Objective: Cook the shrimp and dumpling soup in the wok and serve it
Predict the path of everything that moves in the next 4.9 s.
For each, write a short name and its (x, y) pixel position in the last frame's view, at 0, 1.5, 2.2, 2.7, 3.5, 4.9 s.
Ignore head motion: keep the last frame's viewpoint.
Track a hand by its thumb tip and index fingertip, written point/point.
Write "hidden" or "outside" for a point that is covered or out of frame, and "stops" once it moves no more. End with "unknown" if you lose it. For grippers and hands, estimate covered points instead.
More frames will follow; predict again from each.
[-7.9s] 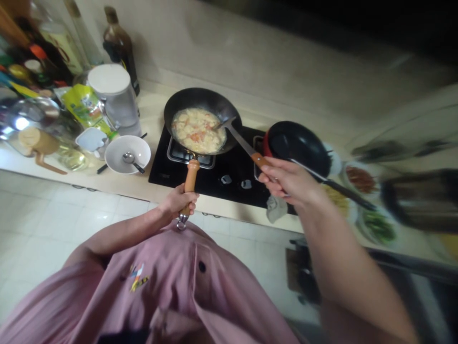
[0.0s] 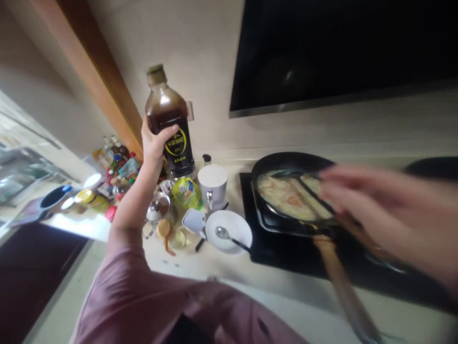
metal spatula with wooden handle: (322, 204) (324, 205) (358, 192) (397, 256) outside outside
dark sauce bottle with gold flip cap: (170, 126) (250, 249) (257, 261) (251, 270) (285, 266) (291, 246)
left hand: (180, 126)/(164, 109) (270, 262)/(231, 217) (280, 269)/(241, 221) (266, 278)/(239, 238) (311, 282)/(262, 249) (323, 288)/(278, 233)
right hand: (330, 170)/(313, 160) (355, 254)/(347, 227) (384, 235)/(376, 222) outside/(451, 314) outside outside

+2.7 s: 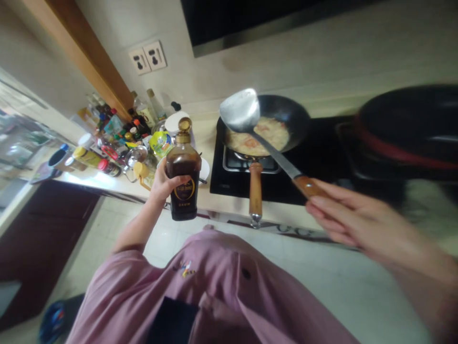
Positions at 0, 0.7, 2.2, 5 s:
metal spatula with wooden handle: (276, 155) (319, 151) (322, 154) hidden
dark sauce bottle with gold flip cap: (184, 177) (217, 179) (232, 171) (196, 166)
left hand: (189, 177)/(181, 160) (229, 185)/(205, 172) (245, 194)/(227, 165) (202, 178)/(197, 154)
right hand: (304, 201)/(296, 185) (322, 195)/(333, 192) (329, 196)/(334, 188) unknown

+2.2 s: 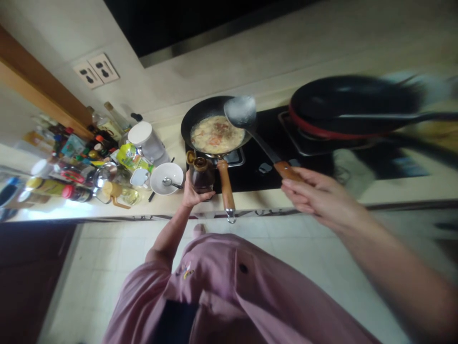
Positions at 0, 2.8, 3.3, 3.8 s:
metal spatula with wooden handle: (266, 147) hidden (249, 150) (233, 130)
dark sauce bottle with gold flip cap: (202, 174) (166, 176) (170, 162) (159, 178)
left hand: (217, 193)/(196, 168) (174, 188)/(165, 164) (181, 177)/(167, 152) (181, 196)/(164, 172)

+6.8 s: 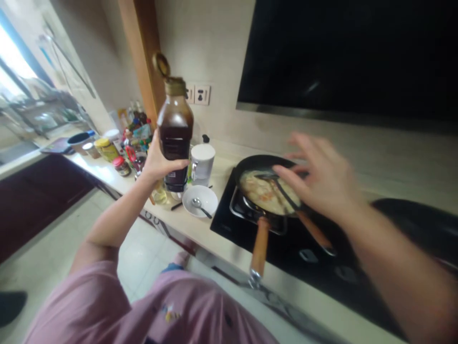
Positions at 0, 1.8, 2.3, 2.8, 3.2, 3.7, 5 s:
dark sauce bottle with gold flip cap: (175, 136) (208, 131) stops
silver stove knob: (308, 256) (308, 256) (308, 256) (311, 253) (309, 256) (308, 258) (321, 268)
left hand: (191, 164)/(173, 131) (211, 139)/(210, 125) (208, 123)/(203, 107) unknown
right hand: (274, 166)/(281, 133) (206, 122)/(211, 124) (343, 165)/(340, 171) (312, 257)/(327, 256) (304, 254)/(311, 255) (304, 256)/(311, 256) (316, 269)/(326, 265)

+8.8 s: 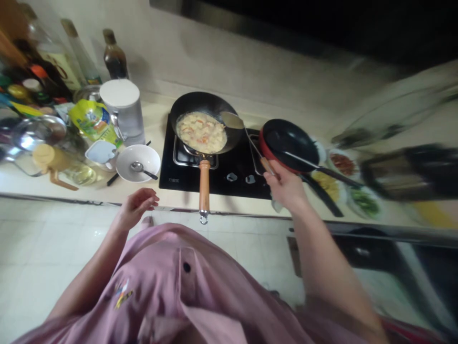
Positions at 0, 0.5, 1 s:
left hand: (155, 199)/(154, 196) (217, 199)/(210, 198) (222, 191)/(209, 193)

